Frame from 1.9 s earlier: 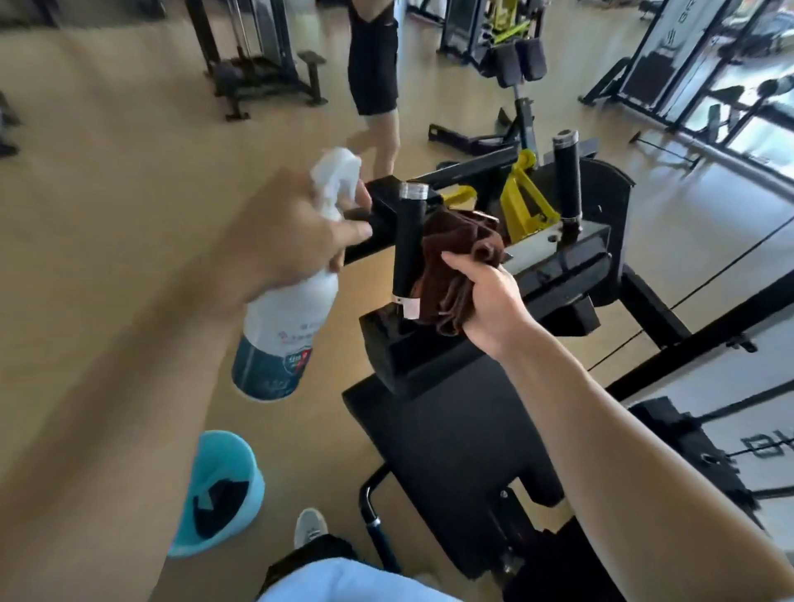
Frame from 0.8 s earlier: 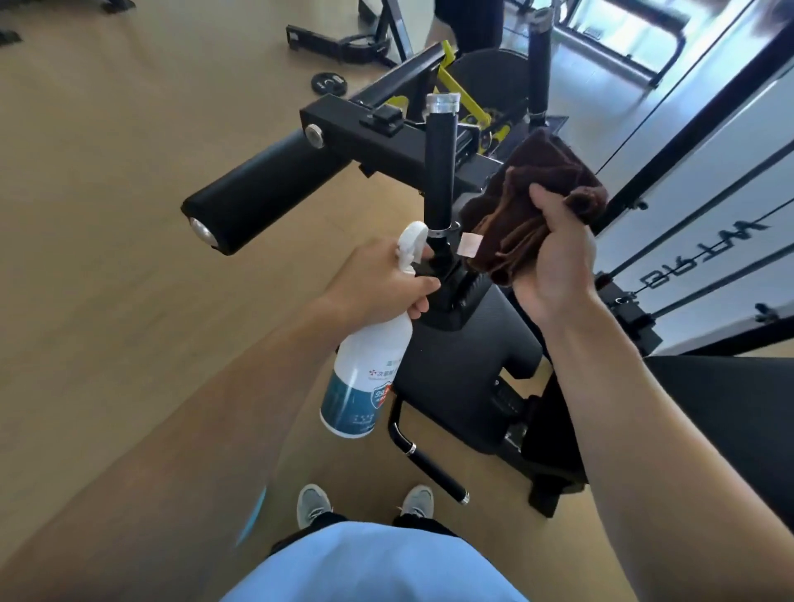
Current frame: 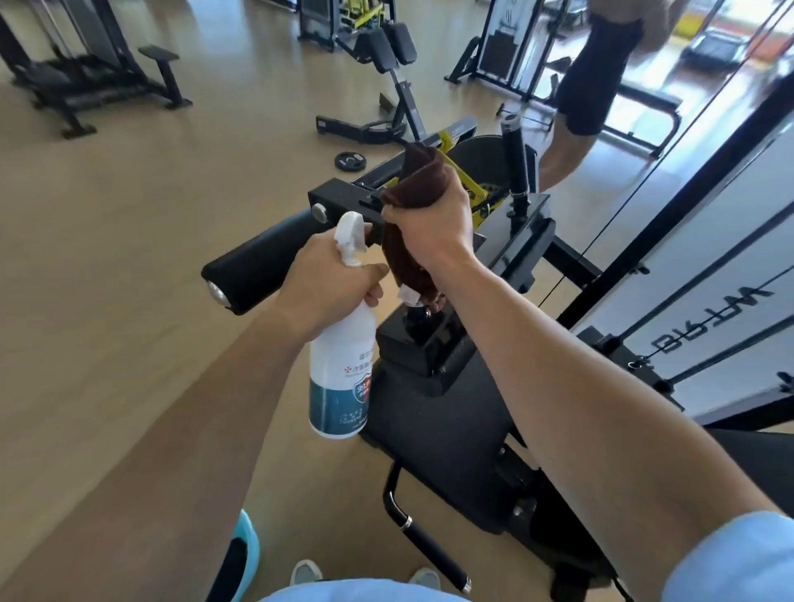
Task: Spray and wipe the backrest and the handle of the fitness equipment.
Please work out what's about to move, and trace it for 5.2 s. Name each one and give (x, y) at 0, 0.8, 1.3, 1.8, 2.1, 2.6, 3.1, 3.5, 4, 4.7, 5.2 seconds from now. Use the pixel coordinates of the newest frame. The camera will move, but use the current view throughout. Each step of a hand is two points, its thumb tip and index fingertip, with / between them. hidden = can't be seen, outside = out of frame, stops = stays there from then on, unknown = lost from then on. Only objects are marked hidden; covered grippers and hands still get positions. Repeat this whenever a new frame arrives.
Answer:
white spray bottle with teal label: (341, 351) (341, 384) (346, 375) (365, 399) (393, 399) (456, 364) (494, 309) (495, 318) (491, 323) (414, 428) (293, 412)
brown cleaning cloth: (412, 217) (413, 243) (411, 196) (458, 352) (462, 330) (501, 331) (525, 261) (555, 229) (534, 239) (478, 336) (422, 418)
left hand: (381, 263)/(370, 232) (384, 299)/(375, 274) (389, 287)/(379, 276) (411, 315)/(404, 295) (457, 309)/(453, 288) (516, 283)/(512, 247) (533, 238)/(526, 230) (521, 259)/(518, 256) (512, 254)/(513, 228) (420, 338)/(415, 330) (343, 346)/(337, 339)
right hand: (384, 209)/(419, 178) (393, 242)/(424, 206) (397, 213)/(426, 148) (453, 360)/(485, 311) (431, 333)/(480, 308) (457, 322)/(514, 309) (512, 258)/(543, 250) (549, 218)/(562, 221) (529, 252)/(551, 222) (461, 365)/(487, 312) (446, 414)/(461, 379)

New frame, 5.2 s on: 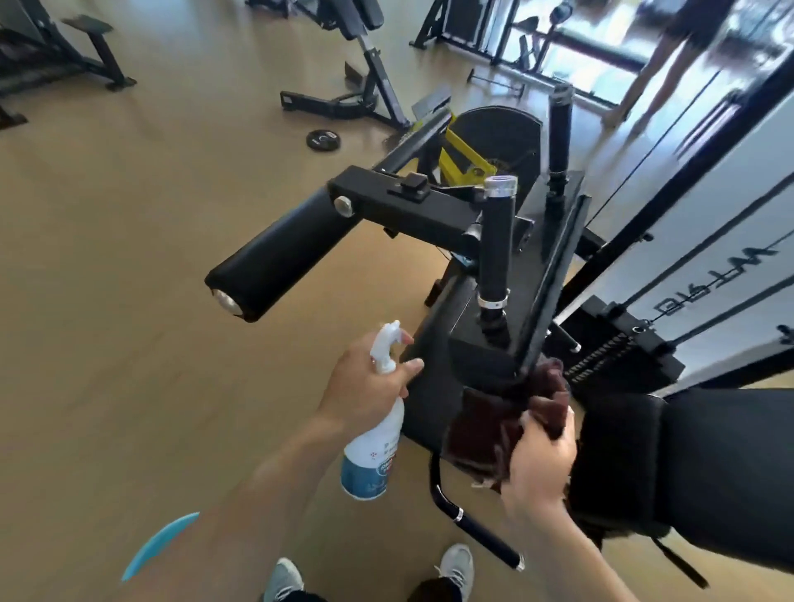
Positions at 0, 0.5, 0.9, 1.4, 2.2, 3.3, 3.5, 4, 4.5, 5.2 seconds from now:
white spray bottle with teal label: (376, 434) (378, 378) (379, 331) (361, 314) (329, 341) (331, 307) (331, 301) (334, 308) (335, 298) (337, 293)
brown cleaning cloth: (502, 422) (543, 360) (559, 279) (584, 357) (336, 452) (478, 351) (492, 330) (477, 339) (460, 349) (465, 401)
left hand: (418, 357)/(410, 349) (427, 336)/(431, 319) (442, 306)/(444, 290) (414, 301)/(430, 293) (386, 328)/(398, 324) (384, 283)/(398, 285) (386, 282)/(398, 283) (394, 288)/(408, 288) (394, 273)/(409, 274) (394, 269)/(406, 267)
right hand: (526, 414)/(542, 378) (550, 344)/(551, 320) (544, 279)/(559, 251) (567, 366)/(583, 348) (353, 451)/(367, 456) (455, 378)/(470, 356) (461, 336)/(478, 331) unknown

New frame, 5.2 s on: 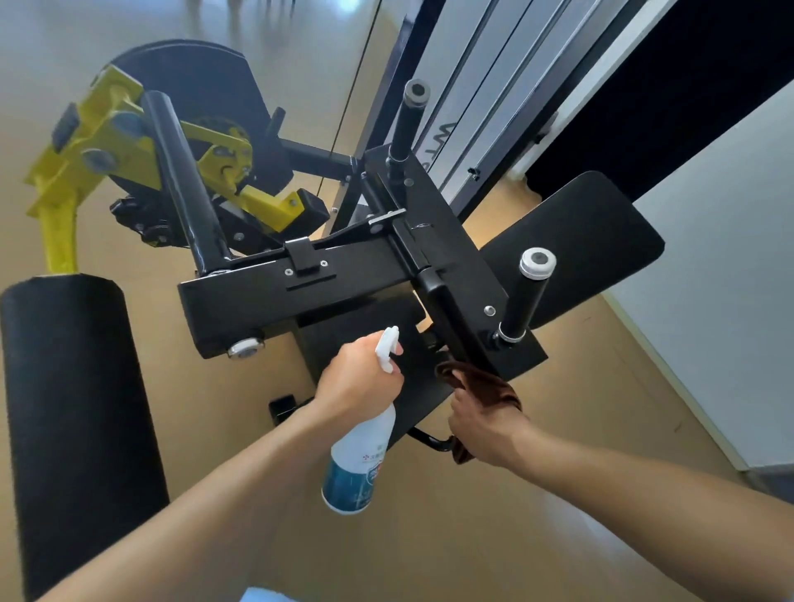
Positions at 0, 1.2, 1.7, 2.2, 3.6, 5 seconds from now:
white spray bottle with teal label: (361, 441) (328, 224) (299, 220) (312, 256) stops
brown cleaning cloth: (478, 391) (424, 294) (397, 51) (363, 139) stops
left hand: (388, 364)/(397, 352) (376, 118)/(403, 79) (332, 190)/(350, 175) (338, 228)/(341, 222) stops
right hand: (476, 422)/(495, 430) (452, 273)/(420, 274) (420, 40)/(399, 32) (380, 140)/(364, 133) stops

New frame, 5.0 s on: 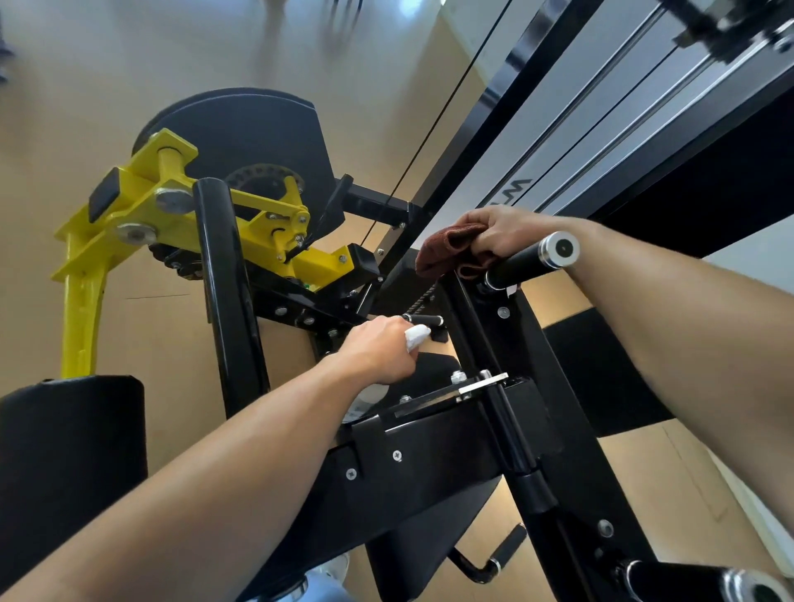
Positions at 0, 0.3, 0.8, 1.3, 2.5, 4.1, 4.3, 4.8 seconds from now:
white spray bottle with teal label: (370, 395) (383, 295) (370, 290) (377, 293) (382, 309) outside outside (671, 509)
brown cleaning cloth: (449, 249) (462, 235) (437, 331) (436, 351) (433, 347) outside (606, 578) (610, 477)
left hand: (409, 351)/(411, 345) (379, 311)/(379, 297) (358, 311)/(365, 292) (365, 315)/(372, 298) (371, 324)/(381, 310) outside (750, 600)/(784, 594) (652, 473)/(633, 449)
right hand: (473, 256)/(452, 243) (455, 218)/(434, 232) (473, 391)/(465, 380) (440, 370)/(445, 370) (445, 367)/(449, 370) outside/(655, 597) (595, 593)/(583, 580) (621, 506)/(639, 506)

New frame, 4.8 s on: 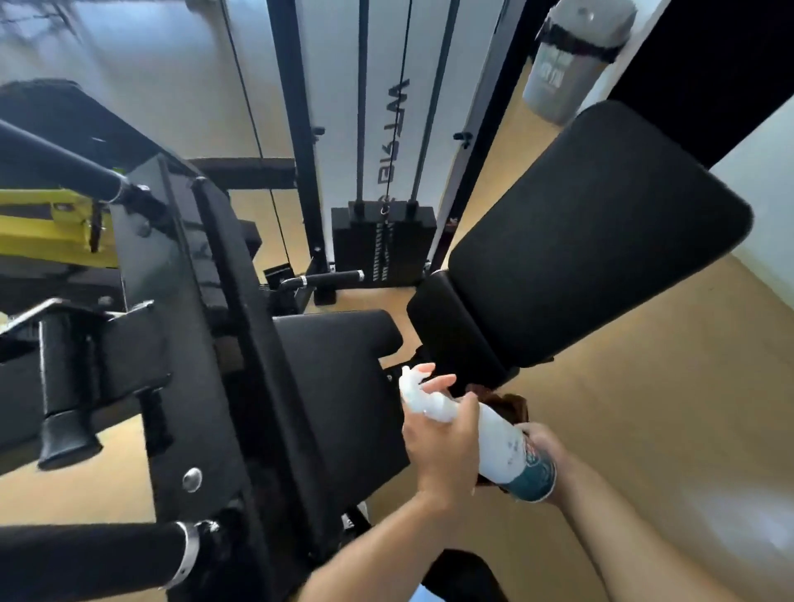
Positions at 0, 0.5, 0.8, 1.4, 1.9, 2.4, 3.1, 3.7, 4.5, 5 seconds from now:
white spray bottle with teal label: (490, 441) (438, 425) (457, 438) (424, 457) (476, 416) (517, 403) (436, 375) (453, 384) (479, 419) (487, 433)
brown cleaning cloth: (499, 412) (447, 367) (447, 369) (425, 384) (449, 346) (461, 342) (467, 323) (472, 329) (471, 339) (474, 360)
left hand: (468, 396)/(437, 369) (406, 402)/(387, 401) (413, 425)/(393, 435) (382, 449)/(363, 462) (437, 409)/(420, 427) (485, 399)/(472, 418) (397, 363)/(380, 374) (423, 356)/(411, 355) (442, 414)/(427, 435) (452, 435)/(436, 458)
right hand: (517, 446)/(532, 443) (457, 369)/(437, 364) (456, 369)/(435, 365) (438, 382)/(412, 378) (458, 340)/(438, 342) (467, 334)/(448, 338) (477, 318)/(455, 317) (484, 323)/(461, 318) (482, 332)/(458, 330) (483, 353)/(461, 356)

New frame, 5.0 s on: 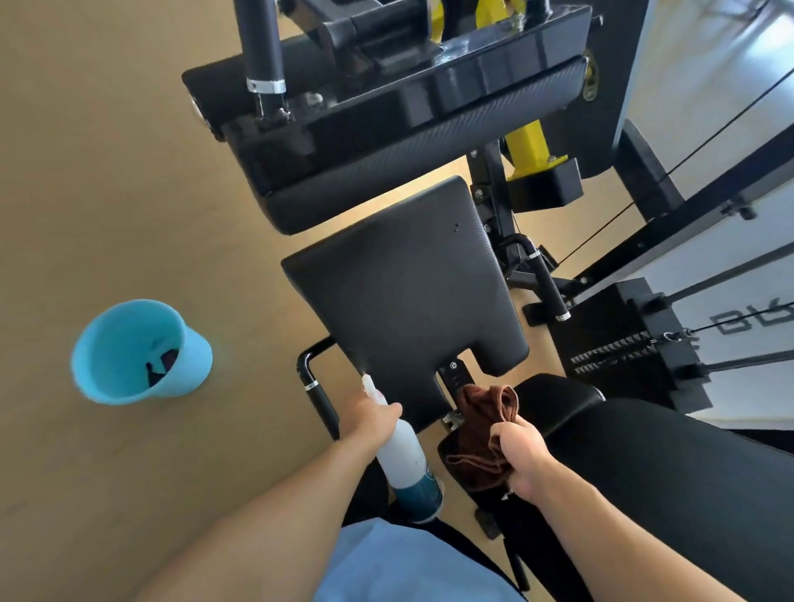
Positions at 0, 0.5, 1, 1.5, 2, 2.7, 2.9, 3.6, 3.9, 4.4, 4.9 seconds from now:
white spray bottle with teal label: (401, 456) (410, 502) (323, 395) (315, 370) (322, 356) (370, 283) (372, 291) (386, 290) stops
brown cleaning cloth: (483, 432) (469, 435) (370, 335) (361, 305) (381, 327) (422, 265) (447, 204) (453, 232) (487, 241) (443, 271) (525, 323)
left hand: (393, 409)/(372, 398) (410, 450)/(389, 427) (326, 350)/(312, 339) (318, 325)/(309, 317) (322, 312)/(317, 302) (373, 234)/(366, 222) (389, 243)/(384, 235) (407, 254)/(404, 247) (401, 257)/(401, 246) stops
right hand: (493, 443)/(484, 416) (479, 438)/(472, 415) (360, 338)/(374, 308) (344, 300)/(343, 275) (363, 346)/(356, 327) (409, 271)/(400, 253) (437, 200)/(442, 183) (438, 229)/(439, 214) (483, 248)/(482, 234) (436, 280)/(433, 268) (513, 322)/(514, 317)

